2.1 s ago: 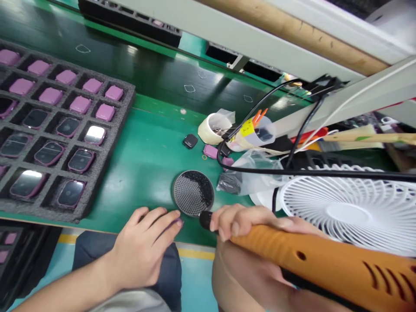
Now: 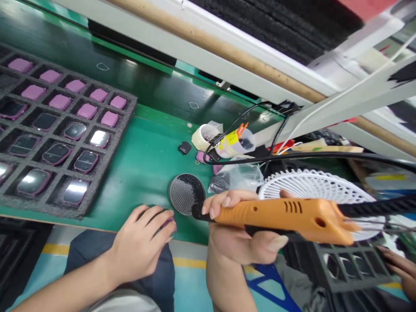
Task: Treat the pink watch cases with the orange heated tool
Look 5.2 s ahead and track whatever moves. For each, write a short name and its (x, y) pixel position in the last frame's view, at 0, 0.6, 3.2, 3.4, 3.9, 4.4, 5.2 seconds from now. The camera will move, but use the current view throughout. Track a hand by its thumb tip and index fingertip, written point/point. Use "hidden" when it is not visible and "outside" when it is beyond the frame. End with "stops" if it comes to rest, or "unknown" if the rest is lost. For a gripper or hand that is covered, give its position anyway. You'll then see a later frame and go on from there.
orange electric hand tool: (273, 216) (267, 221) (264, 234) (280, 222) (263, 216) (259, 217) (278, 235)
right hand: (287, 238)/(249, 194) (286, 248)/(270, 197) (309, 269)/(276, 199) (314, 261)/(278, 197) (290, 244)/(252, 195) (274, 243)/(246, 198) (312, 282)/(258, 210)

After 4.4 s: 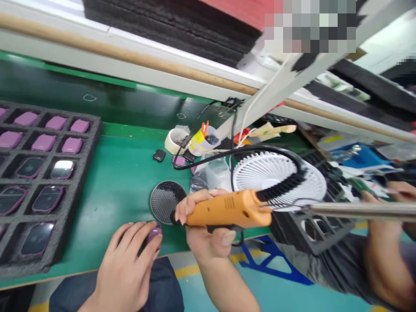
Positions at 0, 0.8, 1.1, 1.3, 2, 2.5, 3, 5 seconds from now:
orange electric hand tool: (221, 211) (230, 227) (221, 227) (219, 228) (213, 234) (209, 235) (232, 221) (239, 207)
pink watch case: (153, 234) (152, 235) (149, 235) (148, 235) (146, 235) (148, 242) (139, 259) hidden
left hand: (152, 248)/(162, 236) (160, 244)/(164, 235) (160, 245)/(164, 235) (161, 245)/(165, 235) (162, 245)/(164, 235) (160, 241)/(158, 230) (145, 240)/(147, 226) outside
right hand: (233, 235)/(211, 195) (258, 266)/(214, 206) (244, 260)/(207, 207) (242, 258)/(205, 209) (229, 262)/(198, 211) (218, 263)/(191, 212) (266, 252)/(220, 203) (234, 213)/(239, 191)

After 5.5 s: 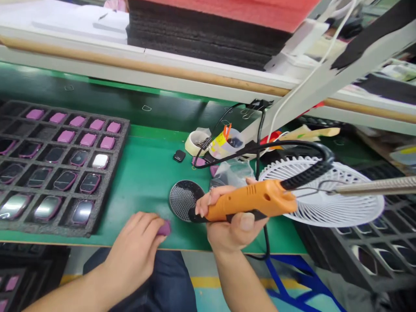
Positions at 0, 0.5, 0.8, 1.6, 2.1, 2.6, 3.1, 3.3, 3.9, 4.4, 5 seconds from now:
orange electric hand tool: (240, 202) (240, 205) (237, 207) (232, 215) (230, 215) (228, 217) (218, 219) (227, 214) (243, 207) (244, 208) (251, 214)
pink watch case: (163, 228) (165, 225) (167, 224) (170, 229) stops
left hand: (159, 233)/(167, 229) (165, 229)/(168, 224) (168, 230)/(172, 223) (173, 237)/(179, 233) (175, 237)/(179, 232) (174, 236)/(179, 232) (175, 235)/(179, 232) (175, 236)/(178, 230) (177, 244)/(175, 231) (174, 240)/(179, 233) (175, 241)/(180, 232)
right hand: (243, 209)/(247, 184) (250, 218)/(243, 184) (245, 220)/(243, 186) (250, 252)/(235, 193) (266, 251)/(232, 191) (262, 258)/(231, 190) (233, 255)/(221, 192) (249, 246)/(234, 189) (259, 226)/(243, 186) (265, 237)/(243, 187) (274, 242)/(248, 190)

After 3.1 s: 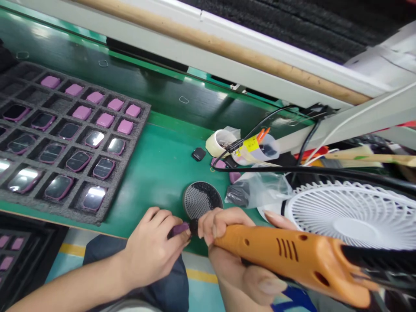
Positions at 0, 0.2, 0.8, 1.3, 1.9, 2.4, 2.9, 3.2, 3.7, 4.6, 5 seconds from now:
orange electric hand tool: (270, 250) (283, 246) (294, 236) (296, 238) (306, 248) (300, 258) (285, 253) (274, 250) (314, 257) (301, 238) (303, 263)
left hand: (185, 236)/(189, 234) (185, 236)/(189, 231) (186, 245)/(185, 232) (183, 241)/(189, 235) (184, 241)/(190, 234) (185, 242)/(190, 236) (186, 243)/(189, 236) (187, 241)/(190, 235) (185, 241)/(188, 232) stops
right hand: (296, 307)/(274, 214) (325, 304)/(295, 215) (327, 271)/(293, 209) (335, 288)/(292, 210) (351, 299)/(299, 214) outside/(302, 222) outside/(290, 224) (316, 307)/(277, 215) (342, 307)/(304, 217) (346, 285)/(306, 213) outside/(299, 225)

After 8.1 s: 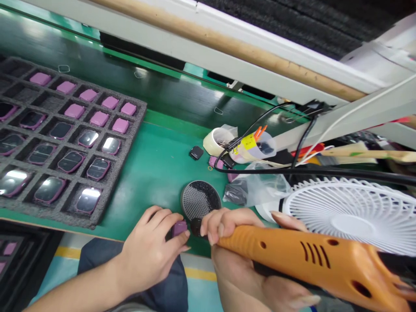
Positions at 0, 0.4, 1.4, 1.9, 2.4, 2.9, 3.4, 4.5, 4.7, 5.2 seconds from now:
orange electric hand tool: (289, 254) (274, 255) hidden hidden (307, 235) (287, 227) (280, 225) (279, 247) (271, 250) (270, 244)
pink watch case: (179, 228) (180, 228) hidden hidden hidden (45, 101) stops
pink watch case: (74, 111) (74, 111) (74, 111) (74, 111) (78, 108) (161, 224) (168, 226) (175, 229) stops
left hand: (184, 240)/(189, 234) (185, 240)/(189, 235) (30, 109)/(40, 82) (49, 101)/(61, 102) (96, 102)/(76, 91) (159, 234)/(168, 225) (168, 234)/(178, 229) (180, 236)/(184, 233) (179, 236)/(183, 234) (177, 236)/(185, 230)
right hand: outside/(281, 216) (304, 302)/(262, 219) unknown

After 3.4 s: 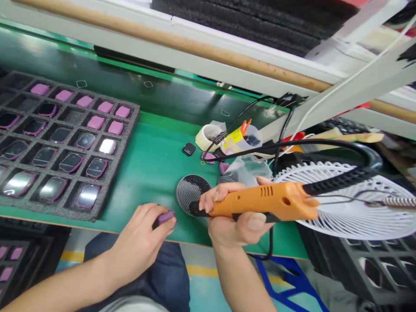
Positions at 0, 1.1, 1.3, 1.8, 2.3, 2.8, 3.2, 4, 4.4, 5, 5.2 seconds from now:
orange electric hand tool: (254, 201) (248, 215) (241, 219) (243, 216) (265, 205) (263, 206) (269, 220) (251, 216) (247, 215) (283, 228) (296, 229)
pink watch case: (165, 218) (171, 219) (172, 219) (170, 219) (171, 216) (171, 215) (173, 217) (170, 216) (169, 215) (169, 216) (173, 226)
left hand: (166, 226)/(175, 220) (177, 227)/(180, 224) (176, 227)/(180, 225) (175, 227)/(181, 221) (166, 230)/(183, 222) (175, 230)/(180, 222) (176, 231)/(182, 225) (177, 232)/(183, 224) (178, 231)/(182, 224) (172, 227)/(178, 218) (157, 164)/(161, 160)
right hand: (256, 211)/(258, 181) (263, 250)/(253, 189) (256, 259)/(248, 192) (276, 253)/(257, 189) (277, 220)/(267, 184) (275, 221)/(264, 183) (304, 261)/(273, 191) (277, 248)/(254, 186) (273, 252)/(237, 190) (309, 267)/(276, 194) (329, 268)/(300, 200)

